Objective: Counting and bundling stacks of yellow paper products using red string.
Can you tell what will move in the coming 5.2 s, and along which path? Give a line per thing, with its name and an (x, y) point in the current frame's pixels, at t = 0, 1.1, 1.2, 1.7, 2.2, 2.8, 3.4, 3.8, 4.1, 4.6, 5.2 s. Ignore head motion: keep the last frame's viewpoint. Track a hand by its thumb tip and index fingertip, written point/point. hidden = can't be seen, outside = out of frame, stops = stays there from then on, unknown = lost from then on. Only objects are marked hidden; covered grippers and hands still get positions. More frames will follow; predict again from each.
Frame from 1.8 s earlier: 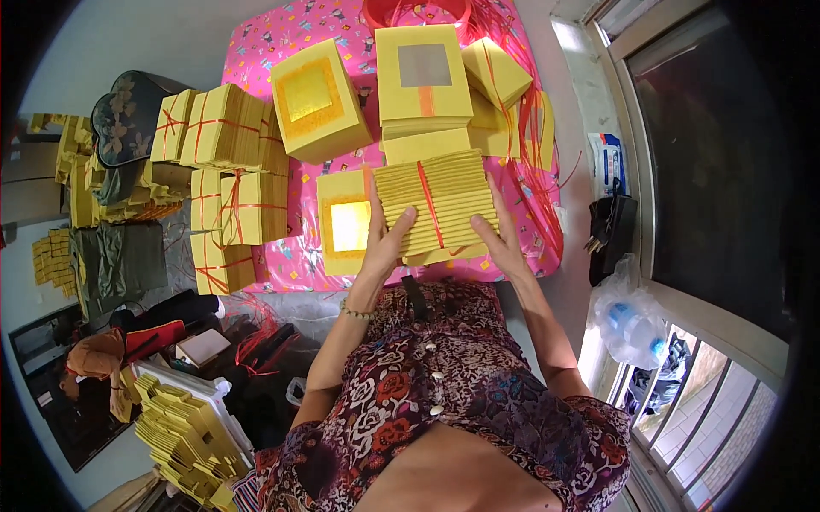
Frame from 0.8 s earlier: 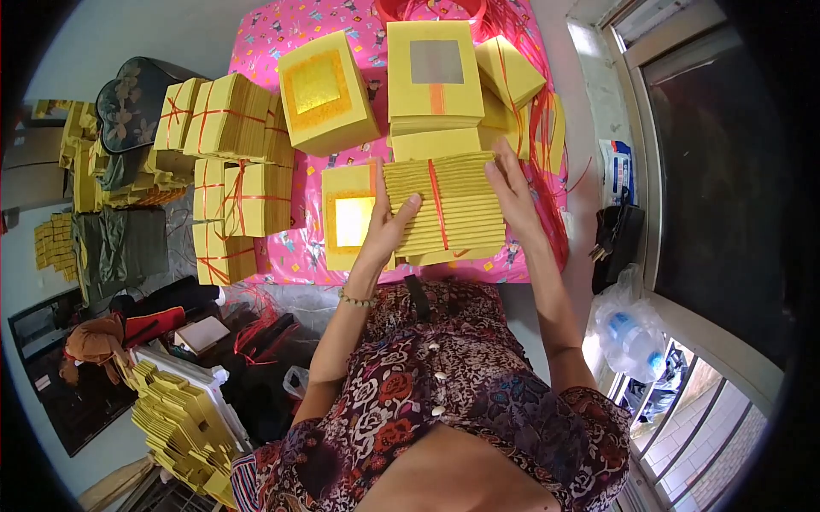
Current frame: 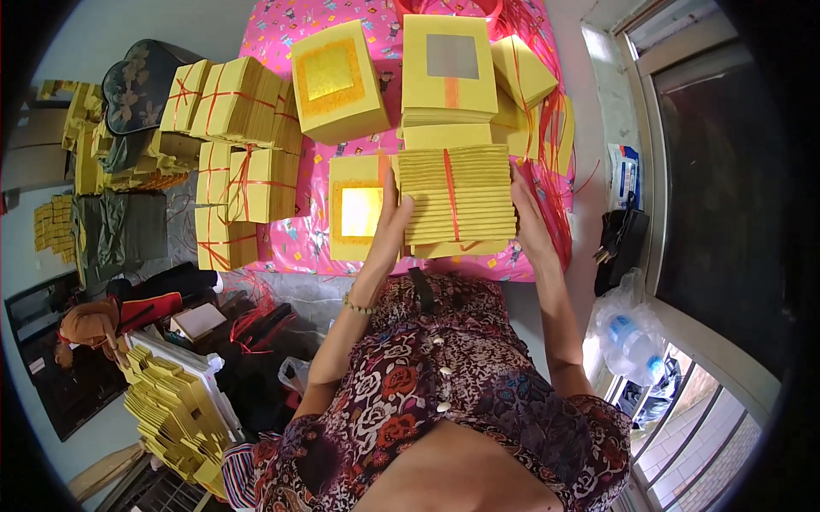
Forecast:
yellow paper bundle tied with red string: (456, 197) (447, 178) (442, 195) (424, 199) (429, 214) (403, 203) (176, 190) (193, 171) (197, 168) (197, 167) (203, 162)
thin sheaf of yellow gold-foil paper: (359, 209) (359, 209) (359, 209) (359, 209) (359, 209) (359, 209) (359, 209) (359, 209) (359, 209) (359, 209) (374, 201)
left hand: (411, 194)/(392, 168) (380, 220)/(365, 167) (391, 226)/(356, 171) (435, 258)/(346, 198) (445, 265)/(372, 227) (415, 259)/(333, 219) (176, 218)/(192, 202) (183, 190)/(200, 176) (185, 186)/(206, 171) (177, 184)/(200, 179) (377, 257)/(372, 241)
right hand: (511, 183)/(509, 162) (509, 193)/(502, 164) (503, 206)/(503, 164) (484, 202)/(480, 159) (457, 182)/(454, 168) (477, 145)/(456, 138) (418, 211)/(411, 208) (421, 216)/(416, 212) (428, 223)/(423, 219) (416, 234)/(415, 223) (409, 240)/(406, 233)

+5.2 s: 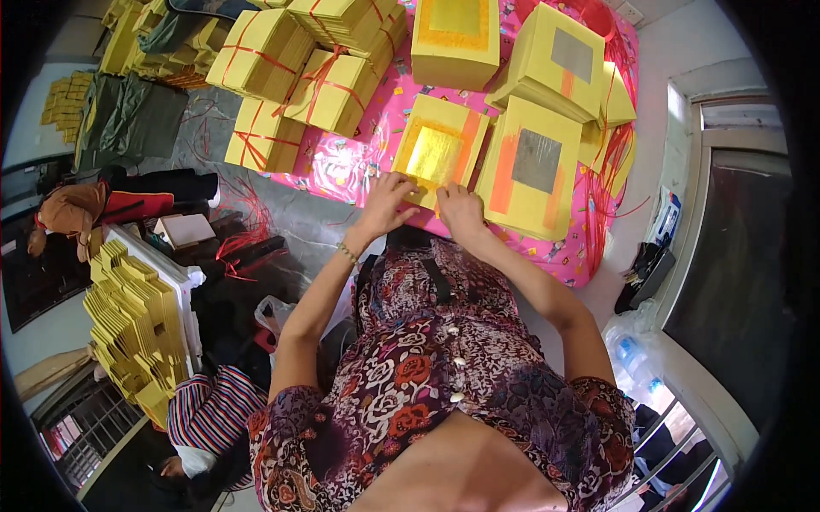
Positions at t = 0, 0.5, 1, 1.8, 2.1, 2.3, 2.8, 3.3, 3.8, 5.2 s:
thin sheaf of yellow gold-foil paper: (438, 151) (443, 149) (448, 149) (458, 141) (461, 130) (458, 124) (458, 126) stops
left hand: (413, 208)/(415, 191) (420, 202)/(420, 191) (425, 200)/(424, 193) (427, 174)/(433, 162) (438, 153)/(452, 132) (448, 170)/(465, 140) (459, 174)/(467, 139) (457, 175)/(466, 141) (459, 180)/(461, 146) (438, 187)/(438, 146)
right hand: (447, 203)/(447, 195) (451, 204)/(457, 197) (451, 205)/(461, 202) (468, 172)/(473, 164) (470, 147)/(478, 140) (479, 130)/(486, 121) (466, 119)/(469, 108) (456, 122)/(454, 110) (457, 124)/(454, 112) (455, 163)/(467, 154)

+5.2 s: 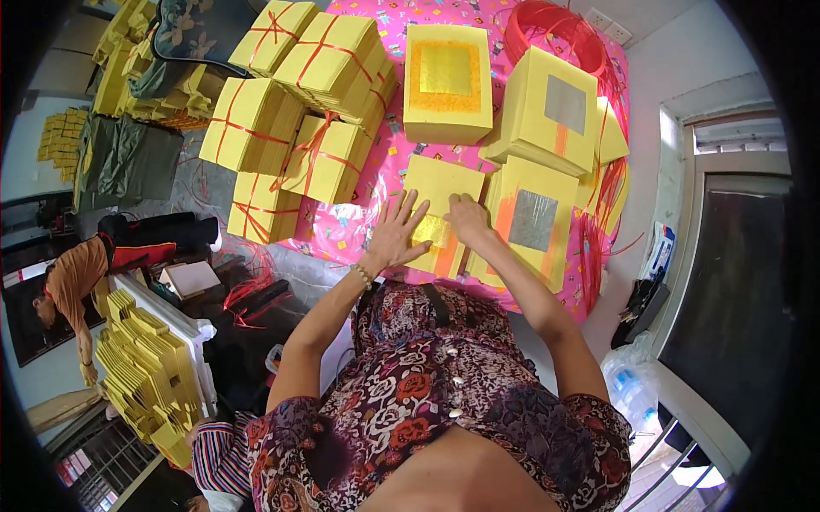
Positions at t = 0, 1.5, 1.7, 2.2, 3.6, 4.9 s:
thin sheaf of yellow gold-foil paper: (442, 188) (357, 244) (343, 237) (351, 229) (345, 233) (345, 233)
thin sheaf of yellow gold-foil paper: (437, 241) (437, 241) (437, 241) (437, 241) (429, 228) (434, 186)
left hand: (428, 244)/(426, 202) (352, 258)/(355, 253) (336, 253)/(341, 253) (344, 243)/(348, 243) (416, 255)/(414, 240) unknown
right hand: (444, 216)/(456, 204) (441, 252)/(447, 239) (443, 272)/(445, 247) (441, 273)/(443, 251) (442, 254)/(447, 249) (445, 171)/(445, 161)

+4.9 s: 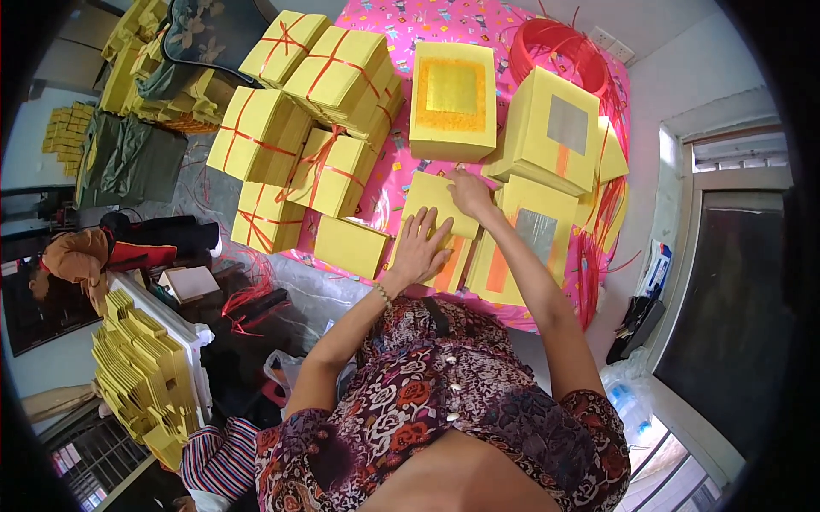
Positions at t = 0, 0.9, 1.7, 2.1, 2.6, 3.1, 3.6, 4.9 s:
right hand: (450, 187)/(450, 177) (448, 191)/(450, 179) (450, 190)/(448, 178) (453, 220)/(457, 207) (454, 237)/(461, 225) (459, 229)/(468, 212) (457, 215)/(463, 181) (441, 237)/(444, 232)

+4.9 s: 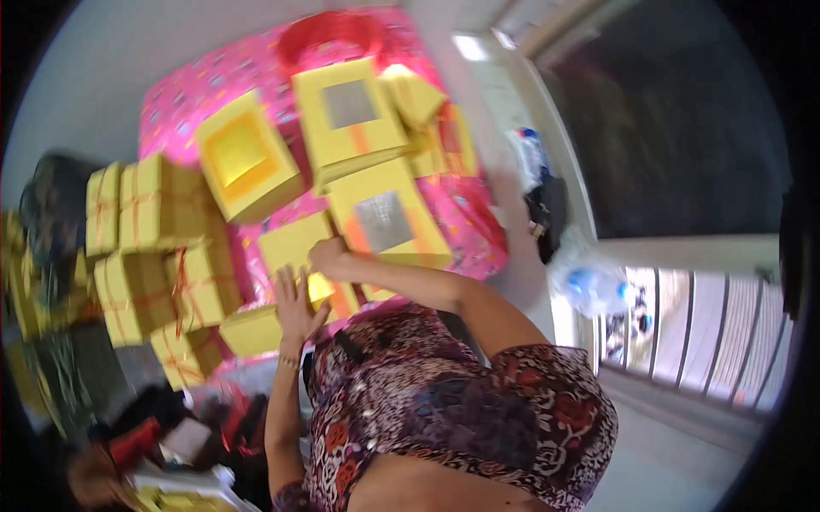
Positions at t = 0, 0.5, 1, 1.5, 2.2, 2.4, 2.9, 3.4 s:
thin sheaf of yellow gold-foil paper: (297, 244) (296, 236) (304, 235) (275, 300) (260, 316) (263, 317) (268, 310) (268, 310)
left hand: (329, 300)/(303, 267) (322, 292)/(302, 262) (300, 266)/(306, 263) (282, 317)/(288, 316) (267, 330)/(267, 332) (269, 330)/(267, 333) (272, 320)/(264, 331) (275, 322)/(257, 315)
right hand: (324, 268)/(325, 261) (320, 262)/(320, 256) (319, 262)/(317, 256) (291, 280)/(283, 254) (272, 300)/(271, 287) (275, 301)/(273, 287) (284, 292)/(274, 280) (349, 283)/(341, 268)

